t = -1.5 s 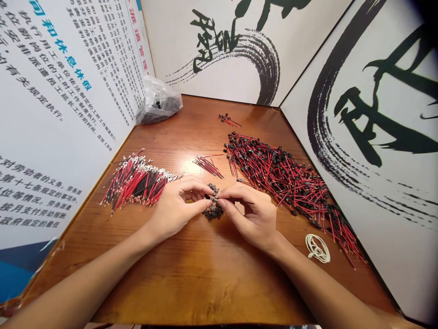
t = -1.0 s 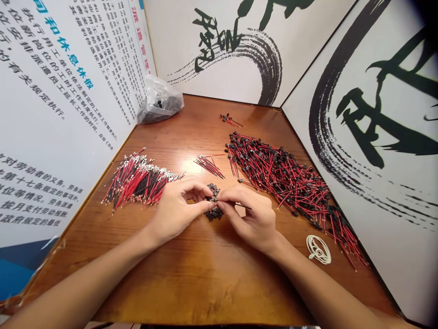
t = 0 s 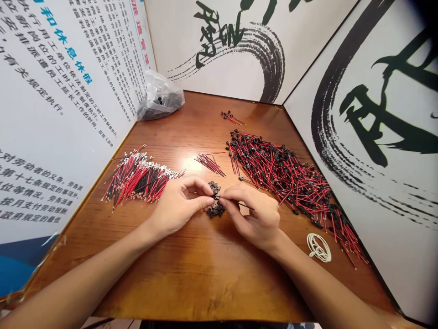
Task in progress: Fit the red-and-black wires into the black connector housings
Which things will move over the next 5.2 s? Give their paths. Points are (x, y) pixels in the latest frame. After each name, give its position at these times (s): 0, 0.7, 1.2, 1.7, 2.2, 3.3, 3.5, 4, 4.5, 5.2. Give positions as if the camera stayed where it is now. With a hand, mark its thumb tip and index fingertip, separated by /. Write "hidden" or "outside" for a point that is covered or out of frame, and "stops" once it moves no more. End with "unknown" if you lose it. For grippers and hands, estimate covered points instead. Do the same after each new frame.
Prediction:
black connector housing: (216, 197) (216, 201) (211, 189) (212, 191) (205, 186) (209, 190) (212, 194) (215, 197) (217, 200) (218, 201)
short black wire: (235, 201) (235, 205) (227, 193) (232, 194) (222, 192) (220, 178) (225, 186) (233, 204) (240, 213) (241, 208)
short red wire: hidden hidden hidden hidden (229, 194) (229, 189) (232, 198) (238, 189) (247, 195) (248, 197)
left hand: (215, 200)/(212, 196) (218, 205)/(215, 205) (212, 195)/(208, 191) (212, 195)/(209, 191) (205, 188)/(206, 185) (213, 193)/(208, 189) (218, 199)/(214, 194) (217, 198)/(215, 195) (218, 204)/(215, 202) (219, 205)/(216, 201)
right hand: (224, 201)/(219, 204) (221, 204)/(221, 207) (222, 190)/(217, 188) (225, 171)/(225, 175) (225, 190)/(228, 196) (219, 194)/(222, 188) (215, 198)/(218, 197) (231, 191)/(234, 192) (231, 198)/(236, 199) (231, 199)/(233, 200)

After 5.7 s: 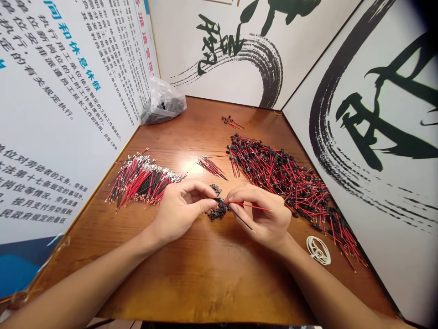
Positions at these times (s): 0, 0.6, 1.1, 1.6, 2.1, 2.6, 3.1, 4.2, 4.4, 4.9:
black connector housing: (218, 200) (219, 203) (219, 205) (218, 203) (210, 190) (241, 191) (243, 192) hidden hidden hidden
short black wire: (237, 216) (235, 218) (238, 217) (234, 215) (229, 194) (254, 194) hidden hidden hidden hidden
short red wire: (249, 206) (245, 210) (244, 212) (239, 214) (231, 194) (254, 194) hidden hidden hidden hidden
left hand: (221, 203)/(217, 199) (220, 207)/(217, 205) (220, 208)/(215, 208) (219, 205)/(215, 206) (209, 192)/(207, 191) (209, 194)/(208, 194) (209, 198)/(211, 199) (209, 202)/(213, 204) (208, 199)/(211, 202) (206, 201)/(210, 203)
right hand: (231, 204)/(227, 207) (227, 210)/(223, 211) (228, 212)/(224, 211) (224, 209)/(221, 211) (229, 195)/(228, 199) (294, 158)/(299, 156) (248, 192)/(247, 195) (228, 180)/(229, 184) (229, 186)/(230, 188) (207, 171)/(216, 158)

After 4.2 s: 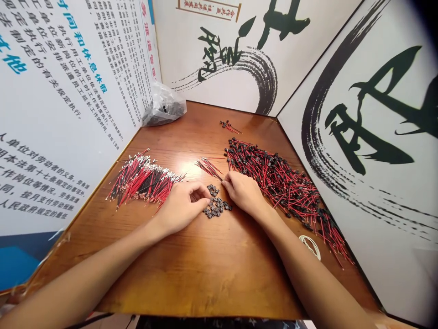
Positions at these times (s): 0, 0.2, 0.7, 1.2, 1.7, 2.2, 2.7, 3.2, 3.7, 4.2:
small bunch of red and black wires: (210, 168) (210, 168) (209, 165) (210, 173) (216, 179) (221, 178) stops
black connector housing: hidden hidden hidden hidden hidden (200, 185) (204, 185) (215, 193) (215, 196) (216, 198)
short black wire: hidden hidden hidden hidden hidden (232, 189) (235, 192) (234, 200) stops
left hand: (208, 201)/(211, 203) (207, 198)/(209, 200) (205, 200)/(209, 201) (204, 199)/(209, 201) (199, 193)/(204, 196) (195, 188)/(203, 183) (198, 185)/(205, 184) (211, 194)/(219, 192) (213, 196)/(223, 196) (214, 198)/(224, 197)
right hand: (226, 181)/(227, 186) (227, 186)/(228, 189) (206, 172)/(215, 160) (217, 173)/(217, 175) (227, 180)/(225, 183) (235, 191)/(234, 195) (232, 192)/(229, 198) (226, 199)/(224, 206) (226, 199)/(220, 204) (227, 199)/(217, 200)

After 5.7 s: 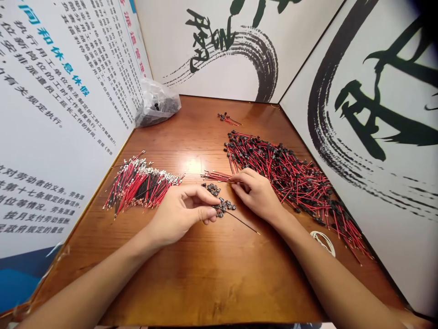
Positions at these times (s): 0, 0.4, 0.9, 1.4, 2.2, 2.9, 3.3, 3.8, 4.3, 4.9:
black connector housing: (219, 207) (220, 209) (216, 205) (207, 191) (210, 191) (218, 205) (219, 208) stops
short black wire: (242, 221) (244, 225) (238, 215) (226, 199) (229, 202) (238, 216) (242, 222) stops
short red wire: hidden hidden (231, 165) (231, 182) (229, 198) (240, 208) (247, 206) (249, 210) (249, 214) (248, 225)
left hand: (220, 212)/(218, 206) (223, 212)/(220, 207) (219, 208)/(216, 202) (208, 195)/(206, 188) (212, 197)/(211, 187) (223, 209)/(220, 200) (223, 213)/(220, 203) stops
right hand: (235, 182)/(230, 182) (233, 178)/(231, 182) (229, 180)/(230, 182) (233, 188)/(233, 194) (220, 209)/(218, 194) (226, 207)/(223, 209) (229, 209)/(232, 212) (232, 212)/(232, 214) (230, 210)/(231, 215) (231, 216)/(225, 222)

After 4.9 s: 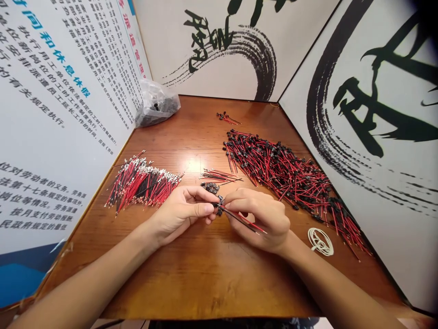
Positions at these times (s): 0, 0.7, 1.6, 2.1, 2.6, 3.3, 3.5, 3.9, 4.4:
black connector housing: (216, 206) (218, 209) (216, 221) (217, 224) (215, 215) hidden hidden hidden hidden
short black wire: (239, 220) (238, 220) (224, 222) (228, 230) (235, 222) hidden hidden hidden hidden
short red wire: (244, 220) (240, 219) (225, 221) (228, 229) (236, 221) hidden hidden hidden hidden
left hand: (219, 209)/(217, 203) (222, 215)/(218, 207) (219, 227)/(218, 219) (217, 229)/(218, 223) (215, 217)/(215, 210) (202, 191)/(203, 190) (202, 187)/(200, 190) stops

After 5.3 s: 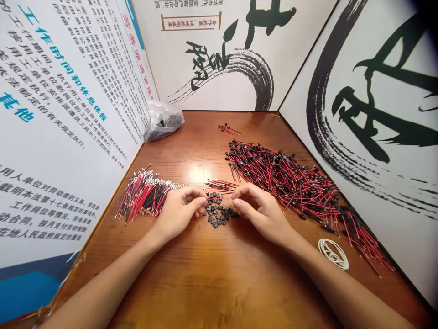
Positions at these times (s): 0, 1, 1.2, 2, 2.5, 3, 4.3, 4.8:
black connector housing: hidden hidden hidden (209, 198) (216, 206) (216, 207) (219, 209) (220, 211)
short black wire: hidden (236, 199) (242, 198) (243, 209) (240, 217) (238, 203) stops
left hand: (209, 199)/(208, 202) (200, 189)/(206, 185) (199, 191)/(209, 187) (205, 197)/(210, 197) (217, 209)/(216, 206) (217, 210)/(220, 206) (220, 212)/(221, 209) (221, 214)/(223, 213)
right hand: (233, 201)/(233, 203) (242, 196)/(240, 202) (244, 197)/(244, 203) (250, 208)/(251, 213) (233, 219)/(225, 220) (229, 209)/(224, 206) stops

